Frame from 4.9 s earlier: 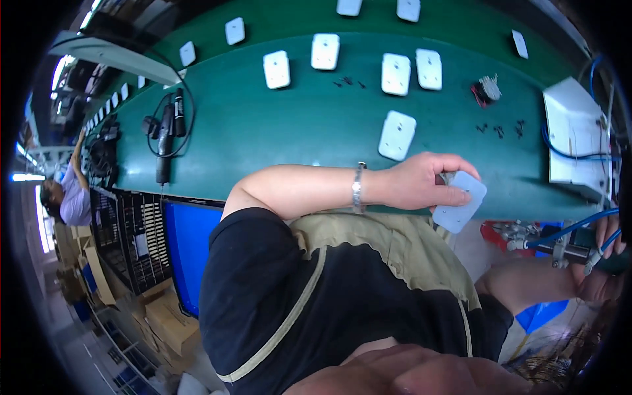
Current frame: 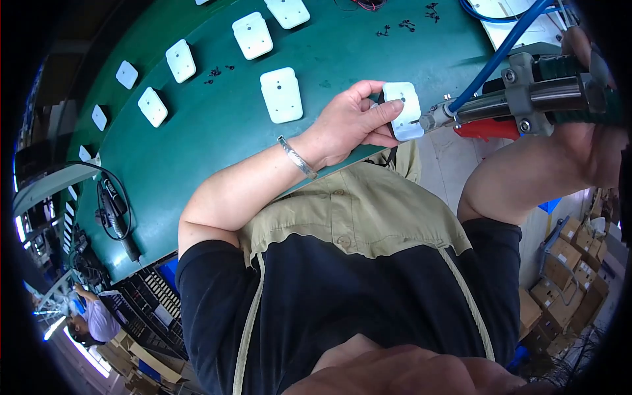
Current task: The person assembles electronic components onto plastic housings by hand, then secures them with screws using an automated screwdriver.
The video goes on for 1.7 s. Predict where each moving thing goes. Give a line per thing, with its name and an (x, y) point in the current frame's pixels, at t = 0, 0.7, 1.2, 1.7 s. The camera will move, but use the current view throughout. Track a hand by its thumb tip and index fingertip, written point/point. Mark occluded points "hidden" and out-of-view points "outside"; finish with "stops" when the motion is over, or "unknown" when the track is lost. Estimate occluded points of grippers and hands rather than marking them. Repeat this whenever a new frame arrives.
automatic screwdriver with blue hose: hidden hidden (550, 135) (539, 86)
black housing with white cover: (403, 111) (404, 111) (385, 107) (159, 47)
left hand: (402, 104)/(398, 95) (405, 105)/(402, 96) (393, 101)/(396, 74) (168, 34)/(153, 34)

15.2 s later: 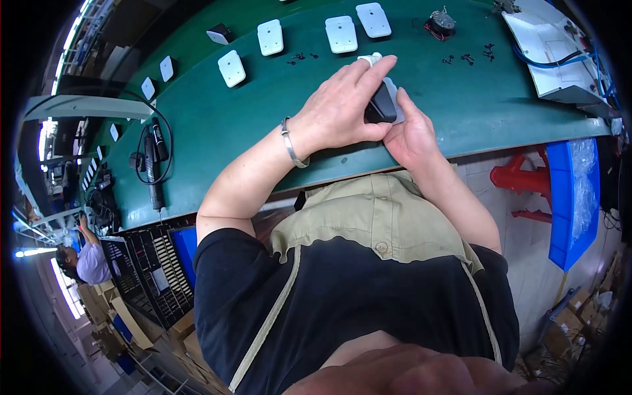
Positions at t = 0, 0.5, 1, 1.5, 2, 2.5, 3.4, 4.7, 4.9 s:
white plastic cover: (394, 102) (406, 108) (408, 118) (408, 144) (407, 151) (405, 152) (408, 152) (404, 142) (405, 144)
black housing with green circuit board: (380, 104) (354, 101) stops
left hand: (388, 124)/(399, 63) (357, 129)/(358, 101) (415, 122)/(418, 102) (413, 150)/(421, 129) (414, 161)/(422, 140) (410, 171)/(417, 144) (409, 169)/(417, 144) (402, 153)/(409, 133) (401, 153)/(408, 133)
right hand: (407, 90)/(384, 84) (432, 99)/(407, 93) (434, 115)/(413, 105) (425, 142)/(429, 130) (425, 150)/(428, 141) (425, 147)/(427, 140) (429, 145)/(429, 137) (414, 142)/(416, 129) (413, 144)/(418, 131)

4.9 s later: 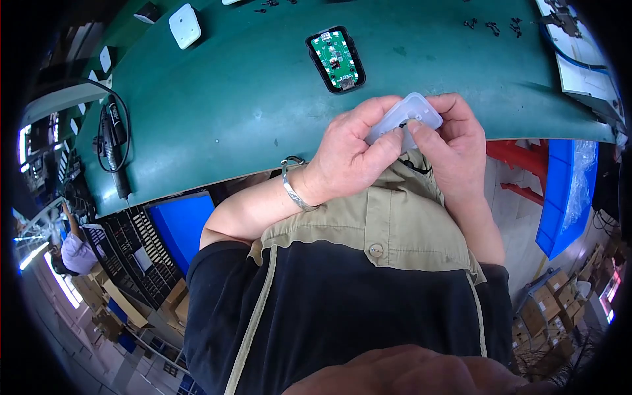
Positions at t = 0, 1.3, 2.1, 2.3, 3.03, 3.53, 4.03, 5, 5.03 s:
white plastic cover: (405, 122) (440, 104) (396, 79) (407, 87) (417, 108) (415, 107) (416, 103) (417, 94) (418, 94)
black housing with green circuit board: (336, 60) (336, 60) (331, 66) (335, 66) (404, 111) (401, 110) (402, 113) (407, 73) (407, 73)
left hand: (400, 134)/(410, 108) (377, 147)/(351, 74) (351, 101)/(332, 29) (357, 111)/(332, 26) (383, 125)/(459, 71) (387, 122)/(460, 69) (388, 124)/(459, 72) (413, 101)/(415, 50) (414, 101)/(416, 51)
right hand: (417, 124)/(423, 106) (492, 78)/(440, 52) (428, 45)/(386, 42) (444, 54)/(402, 48) (452, 58)/(394, 50) (447, 60)/(392, 49) (457, 59)/(396, 47) (431, 108)/(440, 56) (430, 109)/(440, 57)

